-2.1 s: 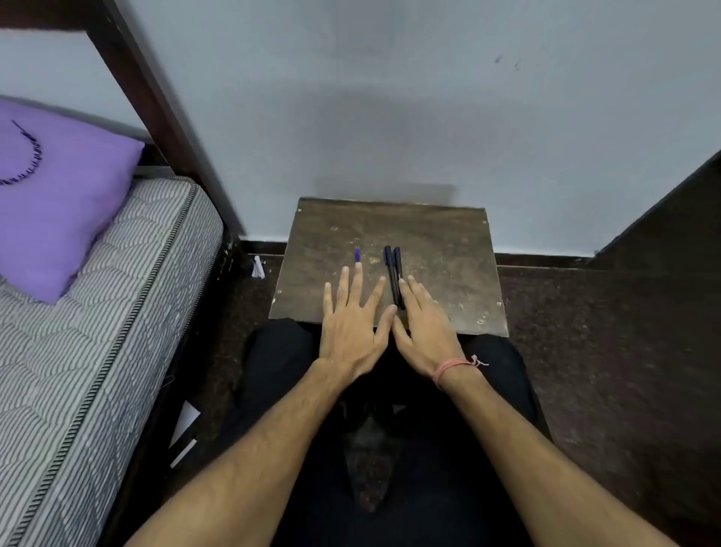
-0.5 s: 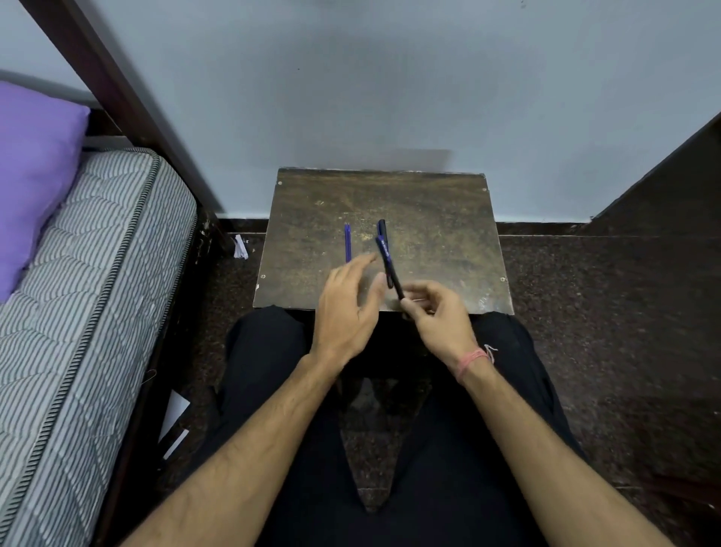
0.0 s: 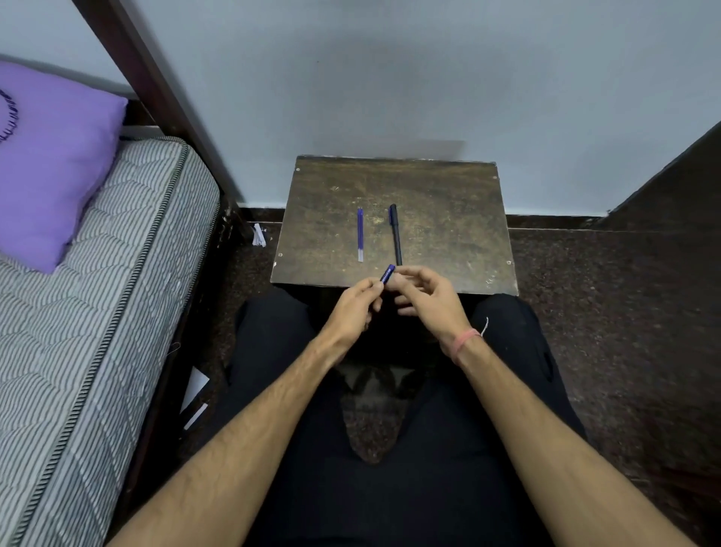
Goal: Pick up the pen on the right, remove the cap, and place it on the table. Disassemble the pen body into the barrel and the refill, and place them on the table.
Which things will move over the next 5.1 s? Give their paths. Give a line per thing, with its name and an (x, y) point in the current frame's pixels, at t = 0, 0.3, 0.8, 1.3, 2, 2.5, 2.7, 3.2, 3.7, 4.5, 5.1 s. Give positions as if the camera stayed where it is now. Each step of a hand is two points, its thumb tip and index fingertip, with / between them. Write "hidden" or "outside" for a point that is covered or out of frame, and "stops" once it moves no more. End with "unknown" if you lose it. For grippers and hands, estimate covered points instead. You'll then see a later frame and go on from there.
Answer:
black pen barrel: (379, 286) (389, 293) (387, 291) (390, 299) (379, 291) (379, 289) (380, 288) (398, 307) (399, 321) (400, 336) (395, 335)
dark blue pen cap: (388, 273) (400, 276) (397, 276) (435, 254) (435, 212) (436, 218) stops
blue-tipped pen grip section: hidden hidden hidden (397, 289) (385, 280) (385, 277) (386, 275) (406, 293) (412, 290) hidden hidden
left hand: (377, 283)/(388, 295) (390, 284)/(403, 310) (395, 282)/(389, 332) (383, 295)/(383, 322) (375, 291)/(382, 313) (376, 289)/(383, 310) (376, 286)/(384, 308) (399, 303)/(405, 313) (403, 313)/(410, 322) (408, 314)/(418, 320) (406, 311)/(417, 317)
right hand: (395, 279)/(394, 277) (396, 283)/(391, 283) (397, 282)/(388, 283) (427, 262)/(431, 255) (434, 219)/(439, 221) (444, 209)/(445, 217) (455, 234)/(455, 236) (407, 281)/(404, 277) (406, 288)/(396, 297) (408, 276)/(400, 291) (409, 275)/(399, 289)

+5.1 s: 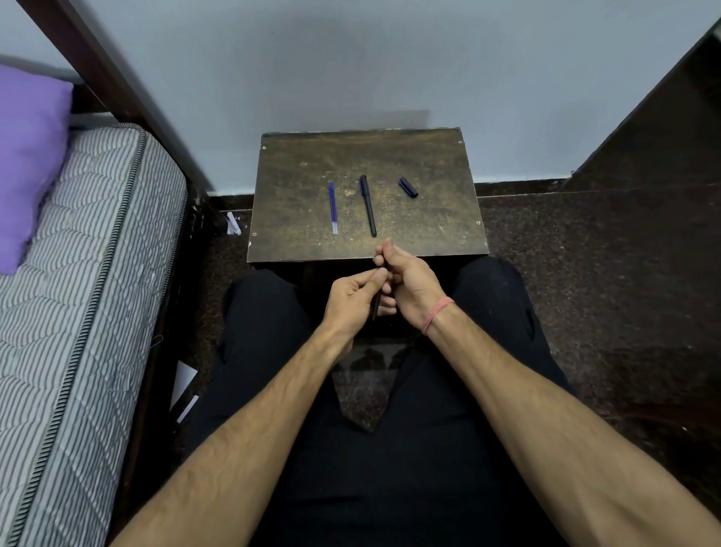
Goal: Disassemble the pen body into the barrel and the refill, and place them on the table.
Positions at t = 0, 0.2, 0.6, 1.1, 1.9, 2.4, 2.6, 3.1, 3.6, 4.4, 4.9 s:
black pen barrel: (375, 300) (381, 295) (372, 295) (369, 293) (371, 297) (372, 296) (376, 297) (367, 282) (364, 271) (359, 279) hidden
blue-tipped pen grip section: hidden hidden (378, 247) (375, 248) (378, 250) (382, 242) (404, 228) (414, 224) (424, 208) stops
blue ink refill: hidden hidden hidden hidden hidden hidden (386, 260) (373, 252) (370, 252) (366, 253) (386, 245)
left hand: (383, 275)/(394, 280) (384, 265)/(398, 273) (377, 268)/(390, 270) (373, 268)/(387, 268) (376, 273)/(388, 270) (376, 273)/(388, 275) (381, 279)/(393, 281) (371, 266)/(380, 270) (362, 266)/(376, 272) (360, 265)/(374, 274) (372, 272)/(384, 284)
right hand: (383, 239)/(374, 254) (386, 233)/(376, 246) (374, 245)/(368, 250) (377, 248)/(364, 245) (373, 255)/(368, 249) (384, 247)/(371, 240) (403, 230)/(396, 224) (413, 233)/(411, 219) (418, 213)/(426, 214) (366, 251)/(362, 264) (374, 264)/(372, 260)

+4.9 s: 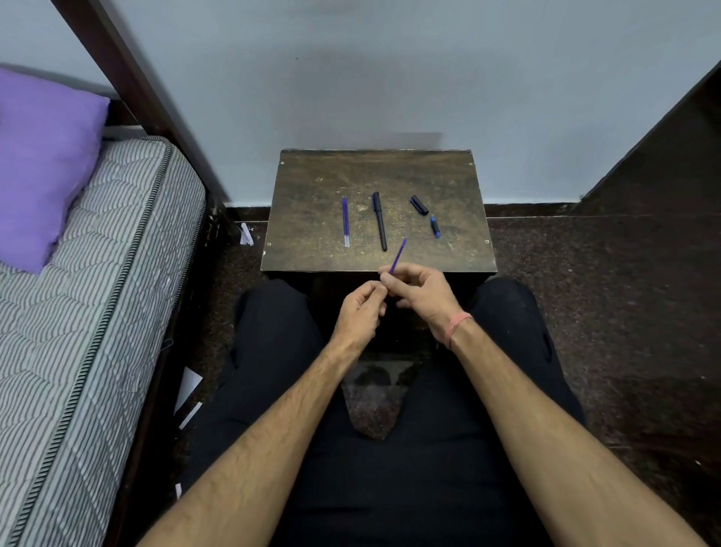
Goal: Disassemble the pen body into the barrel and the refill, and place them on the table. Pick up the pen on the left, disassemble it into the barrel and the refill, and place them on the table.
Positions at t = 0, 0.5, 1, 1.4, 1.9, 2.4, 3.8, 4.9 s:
black pen barrel: hidden hidden hidden hidden (372, 286) (350, 277) (341, 272) (360, 280)
blue ink refill: (397, 259) (414, 239) (452, 217) stops
blue ink refill: (347, 221) (347, 221) (347, 221) (347, 221) (347, 221) (347, 221) (347, 212) (374, 239)
left hand: (382, 285)/(393, 297) (383, 285)/(397, 294) (381, 274)/(399, 282) (374, 269)/(390, 271) (368, 286)/(378, 274) (351, 279)/(354, 265) (343, 275)/(344, 261) (361, 286)/(364, 275)
right hand: (384, 277)/(382, 273) (399, 263)/(401, 249) (446, 230)/(452, 226) (450, 234)/(451, 229) (378, 281)/(377, 276) (353, 237)/(342, 230) (362, 223)/(366, 215) (372, 274)/(369, 268)

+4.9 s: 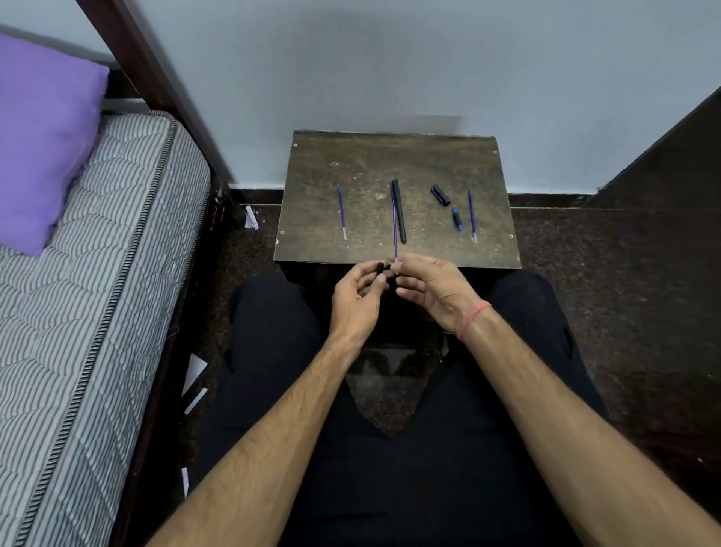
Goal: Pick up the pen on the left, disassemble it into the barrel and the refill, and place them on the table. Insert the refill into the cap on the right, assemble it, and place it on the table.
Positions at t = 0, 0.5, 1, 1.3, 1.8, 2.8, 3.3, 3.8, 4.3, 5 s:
black pen barrel: (379, 274) (390, 281) (390, 281) (395, 282) (401, 279) (394, 264) (374, 244) (387, 245) (403, 261) (401, 263)
blue-tipped pen grip section: (456, 218) (456, 218) (456, 218) (456, 218) (456, 218) (456, 218) (447, 223) (438, 229) (437, 211) (428, 218)
blue ink refill: (395, 231) (423, 233) (409, 234) (403, 240) (414, 244) (395, 243) (374, 224) (388, 226) (416, 233) (415, 237)
left hand: (380, 280)/(382, 269) (396, 288)/(395, 275) (395, 285)/(394, 272) (399, 285)/(397, 274) (402, 285)/(399, 273) (398, 267)/(393, 261) (381, 246)/(373, 241) (388, 249)/(388, 239) (403, 259)/(408, 249) (403, 255)/(405, 247)
right hand: (394, 269)/(390, 262) (403, 261)/(403, 256) (395, 265)/(396, 261) (395, 264)/(398, 263) (405, 251)/(405, 251) (422, 249)/(420, 244) (455, 215)/(454, 209) (436, 230)/(440, 215) (440, 214)/(434, 203) (431, 218)/(425, 207)

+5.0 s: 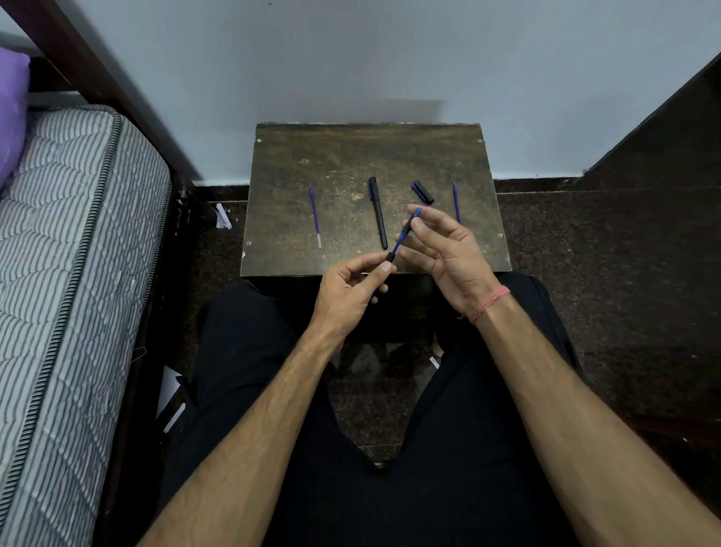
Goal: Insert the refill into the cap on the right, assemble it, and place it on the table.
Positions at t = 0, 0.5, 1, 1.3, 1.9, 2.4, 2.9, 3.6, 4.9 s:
blue-tipped pen grip section: (410, 223) (398, 238) (396, 241) (392, 235) (397, 240) (392, 236) (394, 236) (393, 239) (379, 236)
left hand: (384, 267)/(386, 256) (387, 267)/(385, 253) (390, 268)/(388, 256) (386, 263)/(385, 253) (390, 267)/(390, 254) (385, 262)/(387, 250) (386, 264)/(391, 253) (387, 271)/(401, 273) (379, 267)/(386, 261)
right hand: (414, 225)/(407, 212) (389, 242)/(397, 237) (394, 239)/(392, 232) (395, 238)/(388, 225) (391, 244)/(395, 235) (392, 241)/(389, 230) (394, 237)/(383, 228) (394, 239)/(381, 236) (411, 198)/(412, 191)

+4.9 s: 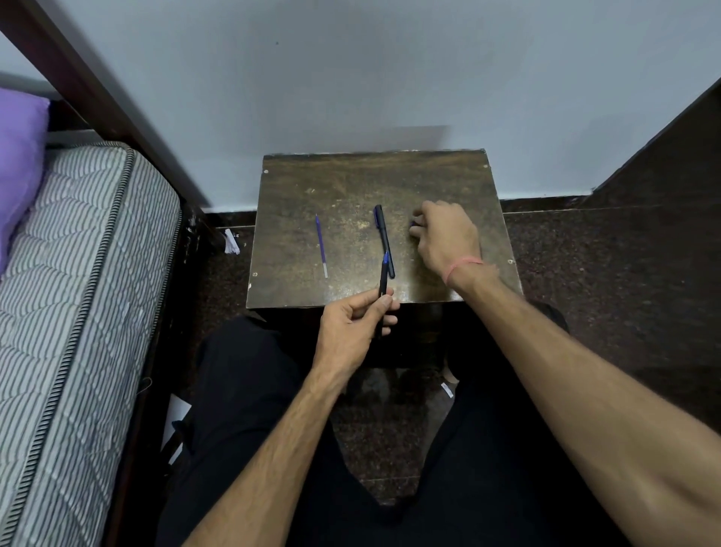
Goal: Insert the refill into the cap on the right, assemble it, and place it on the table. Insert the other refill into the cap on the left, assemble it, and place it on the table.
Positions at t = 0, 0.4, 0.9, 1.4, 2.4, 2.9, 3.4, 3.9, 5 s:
black pen barrel: (381, 307) (393, 318) (399, 323) (393, 319) (413, 257) (400, 248) (390, 252) stops
dark blue pen cap: hidden (427, 264) (425, 269) (405, 287) (409, 220) (392, 218) stops
blue-tipped pen grip section: (385, 267) (405, 285) (412, 292) hidden hidden hidden hidden hidden hidden
black pen with blue cap: (384, 240) (384, 240) (384, 240) (384, 240) (385, 234) (383, 250) (382, 290) (384, 295) (410, 286)
left hand: (387, 298)/(393, 291) (398, 314)/(404, 306) (401, 320)/(404, 312) (395, 313)/(401, 309) (396, 247)/(389, 254) (395, 268)/(383, 282) (395, 313)/(384, 325) (373, 296)/(375, 286) (367, 299)/(377, 269)
right hand: (417, 226)/(419, 218) (440, 252)/(432, 252) (434, 256)/(427, 254) (407, 277)/(402, 277) (406, 247)/(412, 239) (391, 239)/(399, 231) (380, 282)/(385, 294) (385, 307)/(374, 307) (406, 286)/(389, 277)

